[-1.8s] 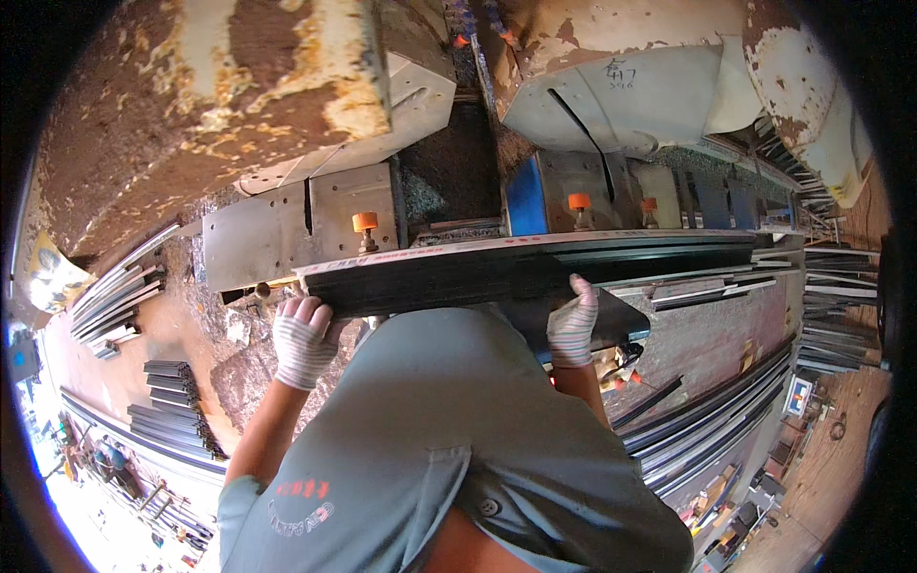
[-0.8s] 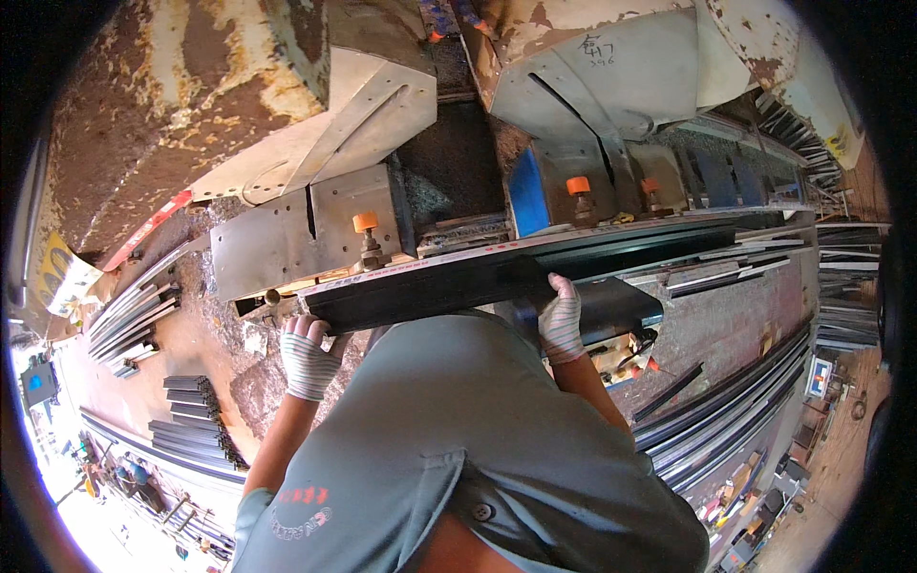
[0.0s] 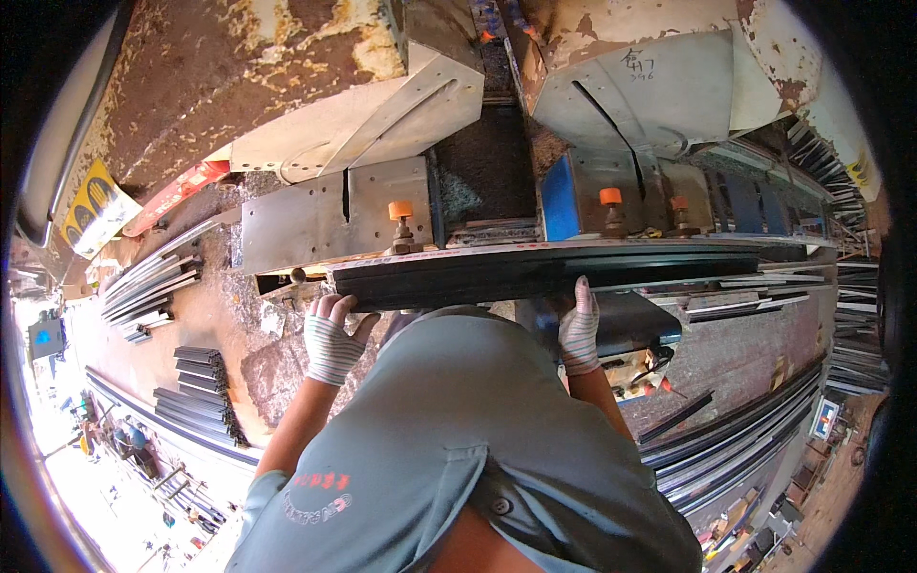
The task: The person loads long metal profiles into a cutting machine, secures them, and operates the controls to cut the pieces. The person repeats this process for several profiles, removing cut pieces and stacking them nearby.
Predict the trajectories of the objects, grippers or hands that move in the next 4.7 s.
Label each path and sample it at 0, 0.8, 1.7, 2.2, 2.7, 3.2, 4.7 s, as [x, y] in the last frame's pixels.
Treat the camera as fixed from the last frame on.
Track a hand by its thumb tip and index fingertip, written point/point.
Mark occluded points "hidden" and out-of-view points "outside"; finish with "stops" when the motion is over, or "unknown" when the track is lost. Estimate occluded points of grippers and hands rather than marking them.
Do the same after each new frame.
long black metal profile: [552, 269] [568, 223] stops
left hand: [372, 317]/[352, 299] [329, 354]/[323, 357] [366, 413]/[363, 411] [391, 450]/[387, 448] [397, 442]/[394, 440] [393, 440]/[391, 438] [391, 426]/[391, 421]
right hand: [584, 280]/[566, 274] [545, 364]/[543, 358] [584, 394]/[595, 393] [592, 380]/[588, 383] [597, 379]/[602, 376] [594, 375]/[600, 372] [619, 389]/[625, 389]

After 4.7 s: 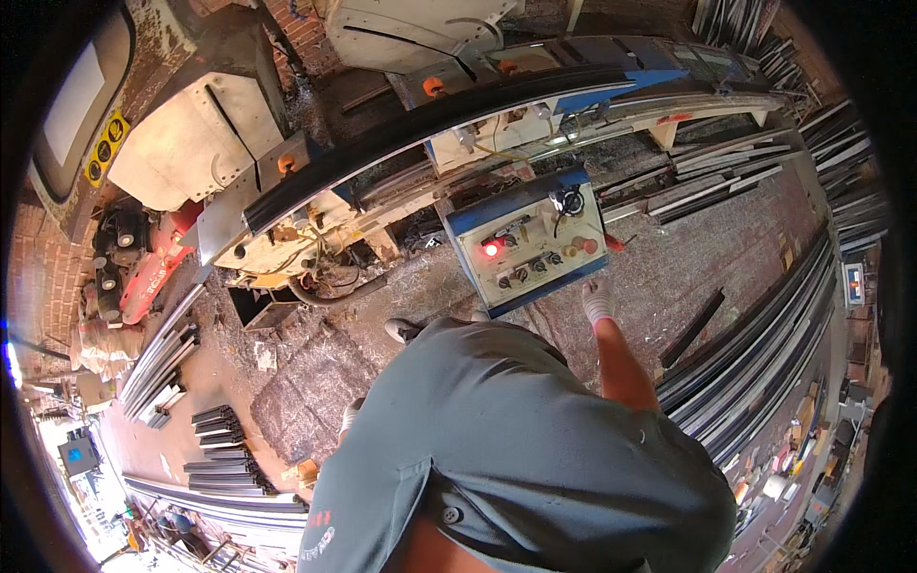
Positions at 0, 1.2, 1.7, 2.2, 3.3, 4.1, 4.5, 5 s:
left hand: [370, 401]/[371, 398] [367, 341]/[366, 341] [451, 248]/[442, 233] [451, 208]/[441, 220] [456, 214]/[449, 218] [459, 217]/[454, 221] [466, 211]/[458, 218] [470, 210]/[461, 217]
right hand: [584, 285]/[591, 284] [572, 295]/[581, 287] [618, 301]/[624, 295] [605, 169]/[603, 163] [597, 135]/[605, 126] [624, 108]/[634, 107] [628, 67]/[635, 63] [627, 61]/[639, 63]

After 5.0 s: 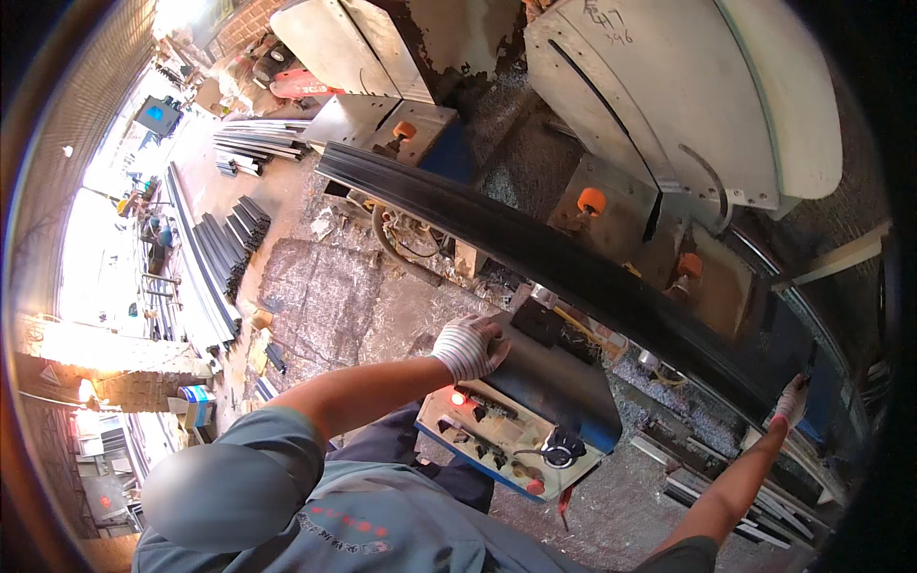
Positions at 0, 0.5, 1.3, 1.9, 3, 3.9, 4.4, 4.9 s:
sliding saw head carriage with control console: [645, 208] [625, 198] [578, 171] [568, 163] [553, 160] [546, 155] stops
left hand: [504, 345]/[493, 339] [506, 347]/[495, 340] [505, 333]/[501, 329] [510, 337]/[500, 336] [507, 336]/[500, 336] [510, 340]/[504, 338] [515, 346]/[512, 344] [362, 307]/[368, 305]
right hand: [801, 371]/[806, 381] [792, 366]/[798, 374] [777, 346]/[778, 354] [775, 341]/[775, 350] [767, 335]/[766, 346] [763, 334]/[768, 341] [708, 419]/[716, 418] [502, 456]/[526, 459]

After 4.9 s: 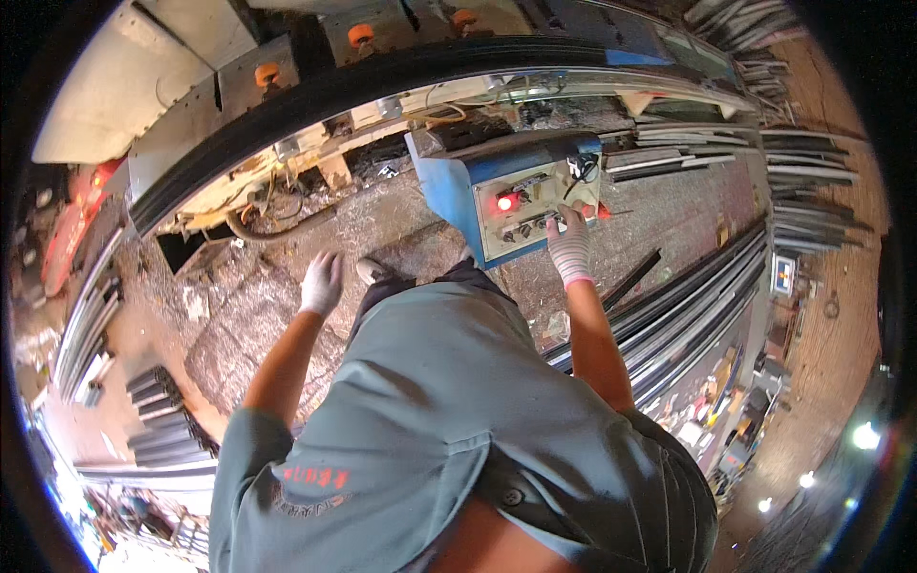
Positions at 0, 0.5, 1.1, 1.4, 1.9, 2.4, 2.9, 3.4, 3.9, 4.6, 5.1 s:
tape measure: [583, 165] [580, 162] [310, 173] [277, 148] [217, 98] [132, 162] [163, 152] [173, 149] [172, 149] [165, 146] [156, 151]
left hand: [341, 262]/[340, 258] [299, 310]/[298, 307] [309, 168]/[313, 133] [285, 155]/[290, 123] [242, 118]/[247, 77] [158, 139]/[160, 144] [182, 125]/[178, 135] [185, 124]/[181, 134] [183, 123]/[178, 130] [190, 116]/[183, 129] [183, 119]/[177, 124]
right hand: [551, 218]/[562, 206] [574, 172]/[590, 146] [322, 174]/[322, 158] [297, 152]/[303, 134] [248, 130]/[257, 101] outside [451, 34]/[451, 29] [462, 33]/[460, 32] [436, 24]/[456, 26] [424, 18]/[451, 28] [632, 106]/[629, 110]

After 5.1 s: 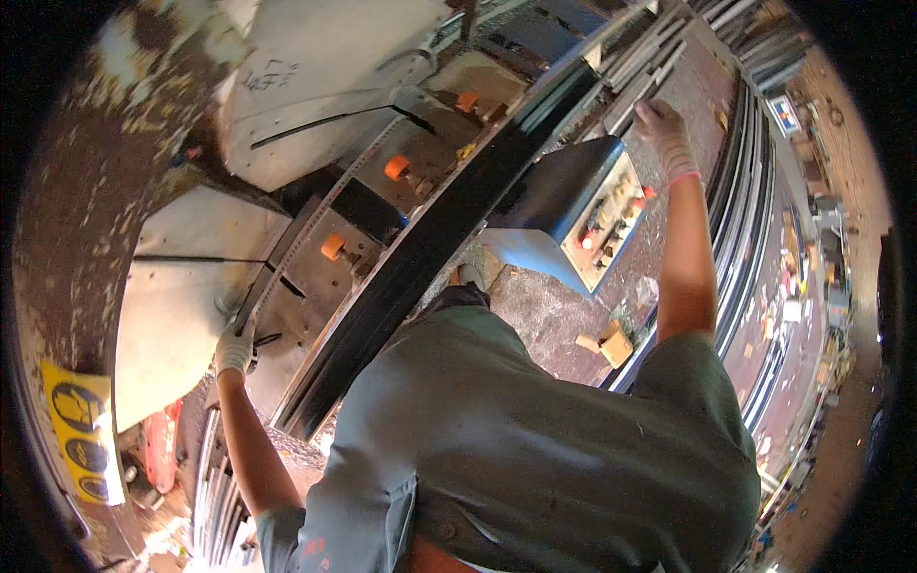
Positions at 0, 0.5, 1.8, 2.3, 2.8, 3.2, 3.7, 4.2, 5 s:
tape measure: [245, 355] [241, 358] [252, 344] [254, 343] [251, 346] [252, 350] [248, 363] [303, 439] [537, 446]
steel protractor angle gauge: hidden hidden [460, 113] [327, 157] [321, 171] [339, 190] [516, 179] [577, 211] [599, 221]
left hand: [252, 315]/[245, 319] [251, 320]/[242, 321] [258, 312]/[244, 315] [261, 310]/[251, 320] [259, 312]/[248, 314] [261, 315]/[251, 317] [258, 325]/[259, 331] [301, 407]/[300, 408] [533, 434]/[527, 435]
right hand: [635, 103]/[632, 106] [616, 239]/[621, 235] [408, 139]/[405, 129] [310, 201]/[307, 199] [308, 211]/[308, 210] [318, 223]/[313, 216] [472, 177]/[456, 161] [592, 216]/[552, 175] [639, 266]/[631, 263]

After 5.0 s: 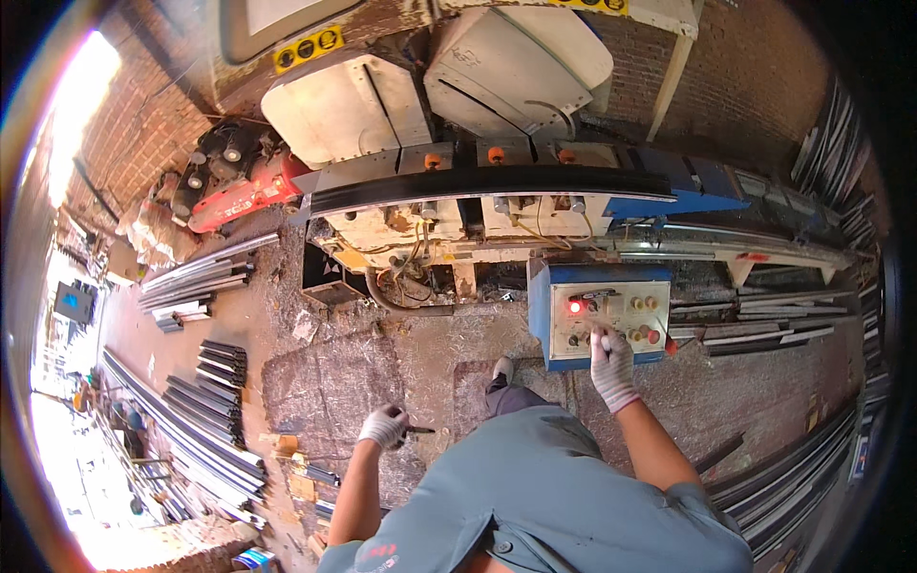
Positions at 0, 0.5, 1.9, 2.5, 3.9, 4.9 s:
tape measure: [397, 430] hidden [492, 237] [492, 235] [469, 260] [444, 275]
left hand: [405, 415]/[402, 417] [442, 523]/[438, 530] [504, 220]/[492, 223] [501, 215]/[483, 222] [473, 239]/[463, 227] [447, 255]/[437, 251]
right hand: [593, 332]/[590, 329] [645, 347]/[644, 344] [704, 379]/[706, 384] [711, 309]/[712, 321] [658, 250]/[656, 248] [657, 251]/[654, 253]

